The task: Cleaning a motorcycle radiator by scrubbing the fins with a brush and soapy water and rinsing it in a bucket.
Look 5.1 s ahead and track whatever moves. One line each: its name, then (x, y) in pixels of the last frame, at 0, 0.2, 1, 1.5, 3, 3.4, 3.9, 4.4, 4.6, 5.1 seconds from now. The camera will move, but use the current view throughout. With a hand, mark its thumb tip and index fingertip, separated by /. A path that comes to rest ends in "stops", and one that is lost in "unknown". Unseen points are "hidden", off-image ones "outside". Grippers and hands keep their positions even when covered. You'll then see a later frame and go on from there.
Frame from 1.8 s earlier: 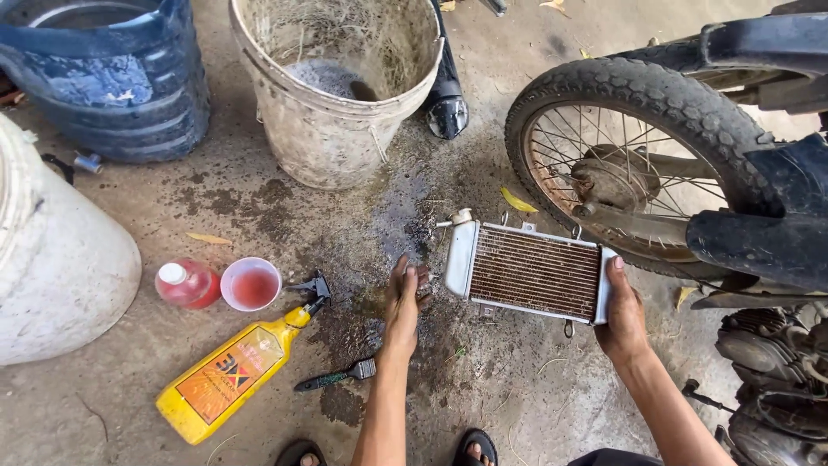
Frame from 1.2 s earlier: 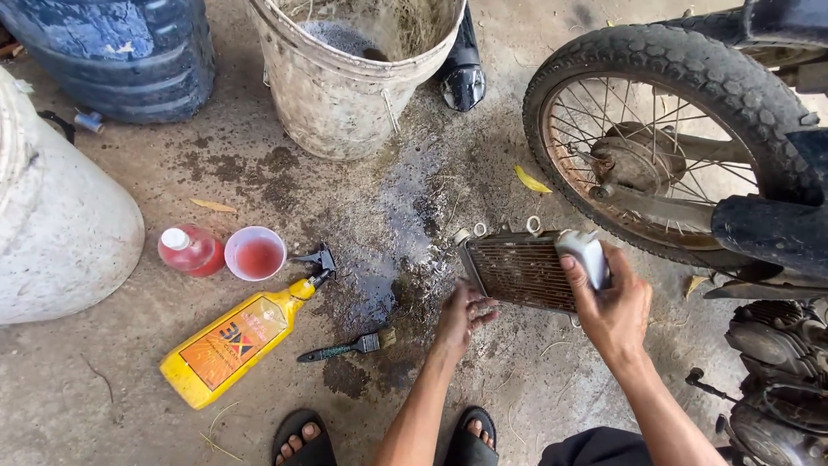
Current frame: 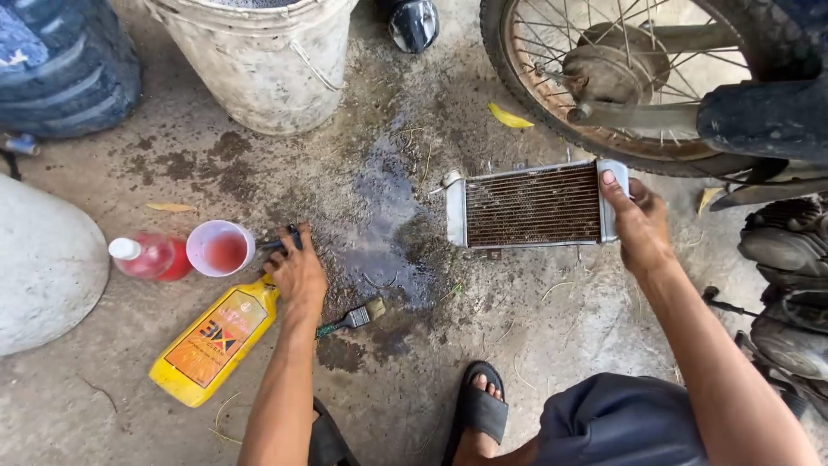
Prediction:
motorcycle radiator: (533, 206) (542, 211) (510, 227) (523, 224) (528, 227) (494, 218) (492, 215) (503, 204) stops
dark-handled paintbrush: (349, 320) (349, 320) (346, 321) (357, 317) (203, 261) (268, 274) (357, 270) (369, 273) (390, 268) (389, 284)
yellow spray bottle: (220, 338) (220, 339) (147, 405) stops
left hand: (317, 269)/(307, 229) (313, 274)/(307, 233) (306, 352)/(321, 322) (332, 339)/(335, 308) (203, 255)/(199, 255) (263, 265)/(265, 257) (356, 272)/(362, 258) (361, 281)/(364, 267) (381, 276)/(384, 262) (382, 300)/(384, 285)
right hand: (606, 173)/(608, 187) (618, 173)/(602, 184) (570, 206)/(569, 218) (572, 209)/(562, 223) (547, 207)/(563, 190) (551, 188)/(556, 189) (563, 187)/(557, 177) (573, 177)/(566, 177) (568, 177)/(567, 173) (559, 189)/(553, 197)

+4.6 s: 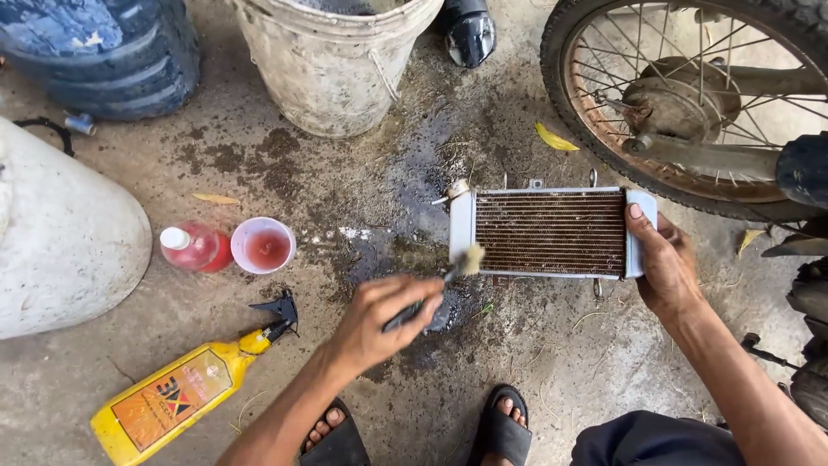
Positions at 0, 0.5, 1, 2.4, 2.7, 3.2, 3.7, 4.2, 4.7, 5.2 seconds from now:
motorcycle radiator: (550, 233) (544, 232) (545, 242) (541, 253) (536, 250) (537, 254) (532, 262) (522, 264) (517, 275) (507, 273)
dark-handled paintbrush: (433, 289) (428, 305) (399, 271) (423, 235) (415, 234) (423, 234) (417, 272) (427, 256) (458, 264) (460, 261)
left hand: (430, 299)/(434, 284) (426, 322)/(429, 307) (393, 284)/(399, 268) (427, 241)/(426, 234) (417, 235)/(419, 226) (420, 240)/(422, 232) (427, 274)/(430, 262) (435, 271)/(440, 258) (466, 279)/(472, 274) (458, 274)/(465, 268)
right hand: (630, 215)/(625, 209) (614, 224)/(605, 232) (599, 240)/(586, 247) (590, 280)/(615, 236) (592, 284)/(613, 241) (602, 265)/(616, 231) (605, 248)/(612, 230) (587, 248)/(595, 233) (567, 253)/(573, 240) (561, 246)/(564, 239)

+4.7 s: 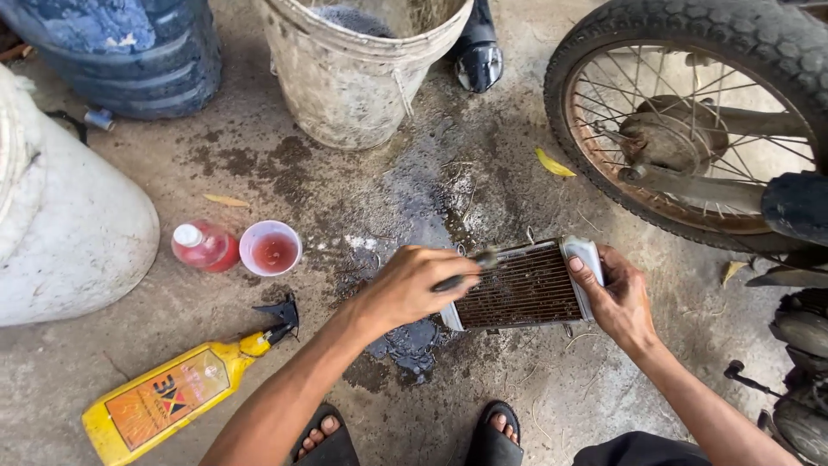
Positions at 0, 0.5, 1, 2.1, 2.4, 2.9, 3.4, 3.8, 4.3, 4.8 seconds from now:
motorcycle radiator: (520, 286) (510, 284) (513, 277) (502, 244) (500, 264) (472, 281) (470, 288) (466, 296) (474, 300) (458, 308)
dark-handled paintbrush: (468, 271) (470, 268) (403, 275) (380, 256) (367, 252) (377, 269) (382, 267) (373, 241) (357, 240) (346, 203)
left hand: (476, 285)/(481, 281) (468, 280)/(474, 274) (407, 285)/(414, 272) (378, 273)/(385, 256) (371, 266)/(378, 252) (385, 284)/(386, 271) (378, 274)/(379, 261) (369, 258)/(373, 244) (353, 251)/(359, 234) (356, 225)/(367, 213)
right hand: (569, 266)/(574, 256) (564, 260)/(565, 254) (576, 254)/(574, 250) (511, 294)/(490, 285) (493, 318)/(470, 317) (448, 345)/(438, 342) (436, 353)/(421, 350) (430, 363)/(417, 362) (461, 349)/(444, 348) (453, 362)/(433, 360)

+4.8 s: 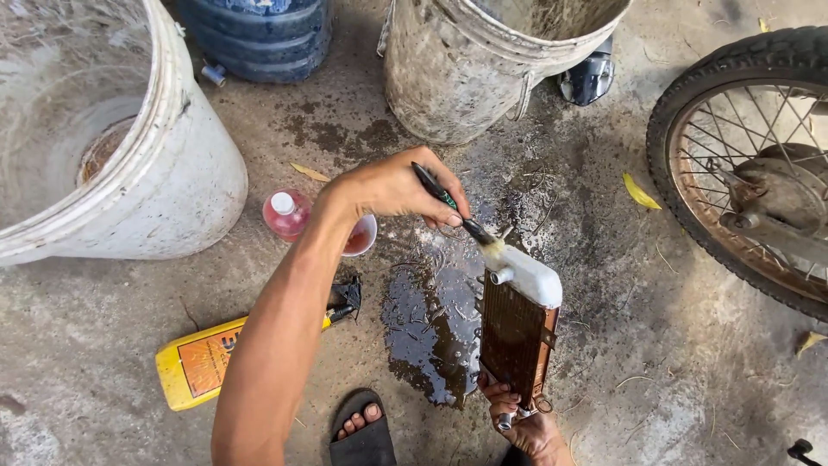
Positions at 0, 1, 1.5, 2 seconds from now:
motorcycle radiator: (519, 330) (499, 328) (501, 327) (530, 324)
dark-handled paintbrush: (457, 211) (470, 237) (464, 235) (466, 243)
left hand: (462, 235)/(477, 225) (476, 251)/(476, 247) (468, 242)/(469, 241) (461, 260)/(470, 247)
right hand: (505, 384)/(484, 378) (548, 352)/(521, 351) (579, 349)/(568, 349) (621, 351)/(604, 346)

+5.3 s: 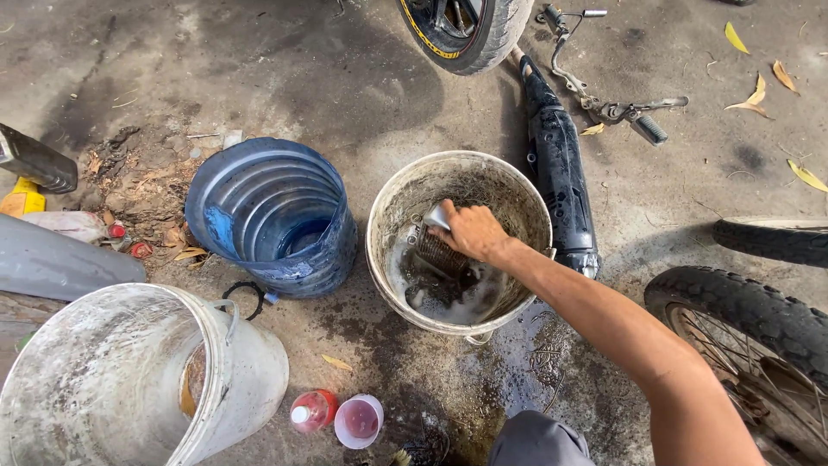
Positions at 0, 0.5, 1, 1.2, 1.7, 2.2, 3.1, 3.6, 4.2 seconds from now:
motorcycle radiator: (442, 252) (453, 260) (537, 183) (575, 177) (617, 227) (573, 292) (546, 352) (608, 348) (656, 333)
dark-handled paintbrush: hidden hidden hidden hidden hidden (537, 348) (476, 344) (467, 373) (405, 438)
right hand: (432, 235)/(446, 220) (442, 244)/(452, 228) (603, 144)/(612, 132) (673, 134)/(670, 151) (743, 238)/(717, 250) (677, 354)/(652, 321) (589, 342)/(572, 306) (635, 346)/(634, 333) (681, 373)/(697, 377)

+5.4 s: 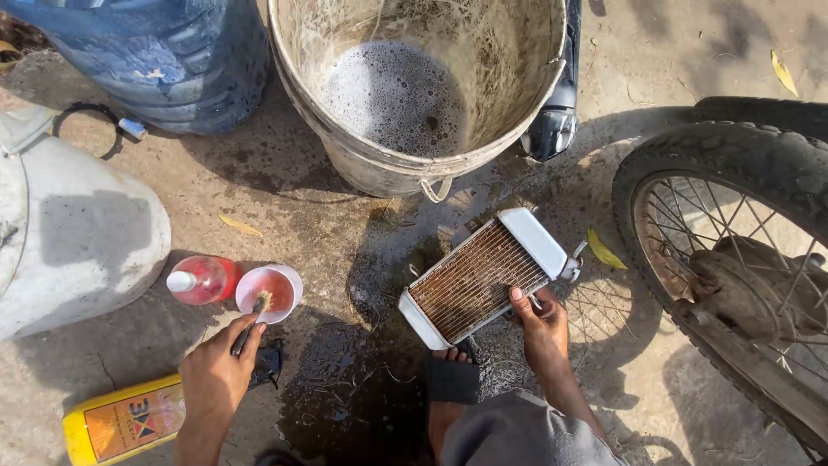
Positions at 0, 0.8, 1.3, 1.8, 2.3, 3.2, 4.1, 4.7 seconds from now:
motorcycle radiator: (481, 278) (454, 295) (446, 295) (445, 301) (447, 303) (444, 304) (481, 272) (435, 283)
dark-handled paintbrush: (251, 322) (362, 350) (371, 342) (380, 342) (383, 340) (399, 278) (275, 308) (377, 321)
left hand: (262, 330)/(254, 320) (373, 351)/(375, 336) (378, 342)/(384, 335) (389, 333)/(393, 328) (389, 346)/(395, 331) (404, 293)/(410, 281) (282, 316)/(275, 307) (373, 325)/(372, 310)
right hand: (516, 292)/(527, 293) (484, 299)/(481, 293) (473, 294)/(472, 289) (472, 296)/(469, 290) (477, 299)/(493, 285) (469, 302)/(468, 293) (514, 290)/(520, 303) (483, 292)/(488, 280)

